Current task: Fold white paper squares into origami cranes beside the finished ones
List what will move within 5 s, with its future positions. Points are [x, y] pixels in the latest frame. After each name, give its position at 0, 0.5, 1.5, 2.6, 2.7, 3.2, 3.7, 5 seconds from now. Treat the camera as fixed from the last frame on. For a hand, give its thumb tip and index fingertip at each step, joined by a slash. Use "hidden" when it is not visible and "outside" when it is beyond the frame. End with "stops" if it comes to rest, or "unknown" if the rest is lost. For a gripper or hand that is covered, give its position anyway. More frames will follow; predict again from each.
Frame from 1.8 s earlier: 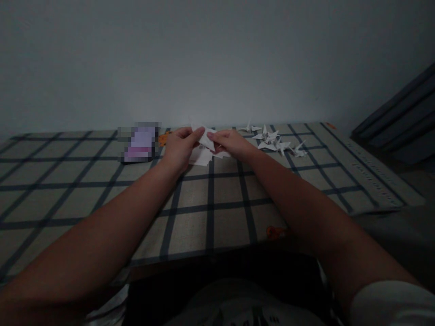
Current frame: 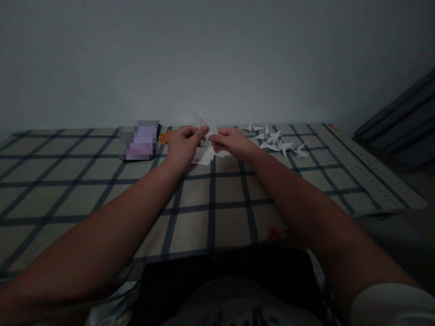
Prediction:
partly folded white paper: [206, 129] [207, 134] [206, 132] [213, 142] [212, 143] [215, 138] [206, 139] [209, 144]
left hand: [208, 126]/[204, 140] [205, 125]/[199, 138] [205, 125]/[200, 134] [216, 140]/[210, 143] [217, 141]/[211, 144] [217, 138]/[212, 143] [210, 135]/[210, 129] [213, 142]/[211, 130]
right hand: [208, 137]/[214, 143] [207, 138]/[214, 147] [206, 139]/[211, 148] [213, 133]/[220, 137] [211, 132]/[220, 138] [220, 114]/[221, 132] [210, 140]/[207, 133] [212, 142]/[214, 143]

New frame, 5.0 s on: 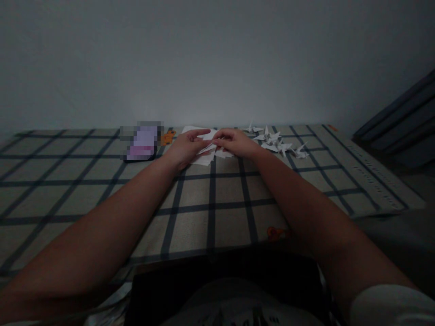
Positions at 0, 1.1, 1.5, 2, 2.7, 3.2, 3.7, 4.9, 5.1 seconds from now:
partly folded white paper: [209, 145] [212, 136] [212, 137] [211, 137] [211, 136] [211, 141] [213, 139] [215, 133] [216, 133]
left hand: [213, 143]/[211, 131] [213, 143]/[208, 127] [215, 144]/[211, 128] [213, 143]/[209, 130] [213, 140]/[208, 131] [214, 143]/[213, 141] [216, 143]/[205, 147] [215, 143]/[211, 149] [216, 146]/[213, 148]
right hand: [212, 143]/[214, 144] [214, 134]/[217, 138] [213, 135]/[219, 140] [214, 133]/[216, 140] [215, 135]/[217, 143] [215, 135]/[218, 143] [214, 135]/[221, 143] [215, 132]/[223, 140] [216, 131]/[223, 140]

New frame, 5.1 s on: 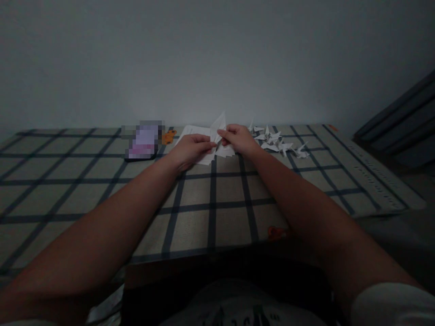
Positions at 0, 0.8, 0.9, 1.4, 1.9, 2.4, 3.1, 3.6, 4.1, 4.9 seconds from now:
partly folded white paper: [217, 132] [212, 138] [211, 138] [210, 137] [212, 139] [211, 140] [211, 140] [211, 140] [211, 140] [212, 137]
left hand: [217, 145]/[214, 147] [213, 136]/[211, 139] [213, 136]/[211, 140] [208, 135]/[205, 140] [208, 136]/[205, 141] [209, 137]/[208, 140] [211, 137]/[205, 141] stops
right hand: [216, 130]/[224, 139] [211, 142]/[218, 148] [211, 143]/[219, 149] [213, 138]/[218, 143] [211, 144]/[212, 138] [210, 144]/[211, 140] [211, 142]/[213, 142] [211, 142]/[211, 142] [212, 138]/[214, 139] [213, 135]/[214, 135]

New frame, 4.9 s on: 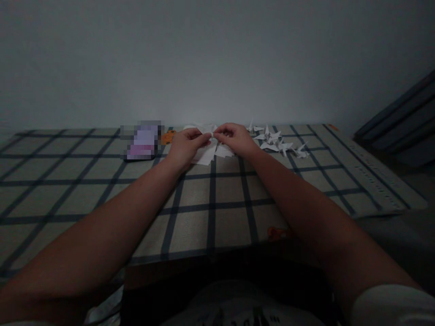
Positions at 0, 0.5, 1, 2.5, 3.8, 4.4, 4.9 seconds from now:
left hand: [212, 135]/[207, 140] [212, 135]/[208, 136] [211, 135]/[205, 137] [208, 129]/[200, 128] [210, 131]/[204, 138] [213, 134]/[207, 140] [214, 135]/[208, 142]

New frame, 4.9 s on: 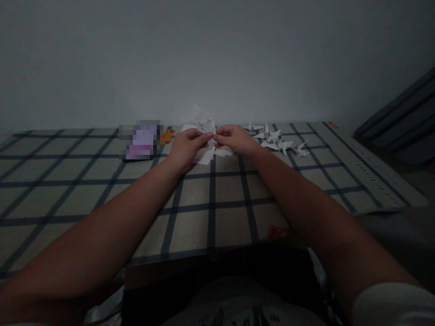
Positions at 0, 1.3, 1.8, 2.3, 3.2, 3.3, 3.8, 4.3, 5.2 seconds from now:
left hand: [213, 134]/[207, 141] [208, 129]/[205, 133] [206, 125]/[197, 136] [209, 129]/[206, 135] [207, 125]/[203, 135] [207, 126]/[203, 136] [212, 129]/[210, 131] [206, 129]/[205, 128] [208, 135]/[208, 132]
right hand: [210, 137]/[216, 141] [209, 134]/[213, 141] [208, 140]/[213, 145] [210, 136]/[215, 142] [207, 142]/[216, 145] [206, 141]/[216, 145] [214, 136]/[218, 134] [215, 133]/[208, 131] [214, 139]/[210, 135]

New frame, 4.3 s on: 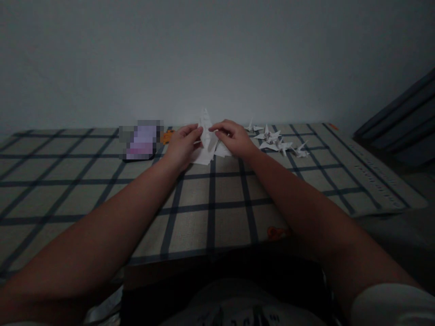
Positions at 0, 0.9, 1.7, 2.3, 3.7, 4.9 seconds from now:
left hand: [206, 129]/[205, 129] [208, 135]/[208, 133] [211, 137]/[208, 133] [213, 138]/[211, 133] [212, 138]/[209, 131] [210, 133]/[203, 126]
right hand: [215, 133]/[208, 131] [214, 140]/[210, 136] [213, 139]/[213, 138] [215, 135]/[217, 136] [212, 134]/[215, 133] [209, 143]/[213, 149]

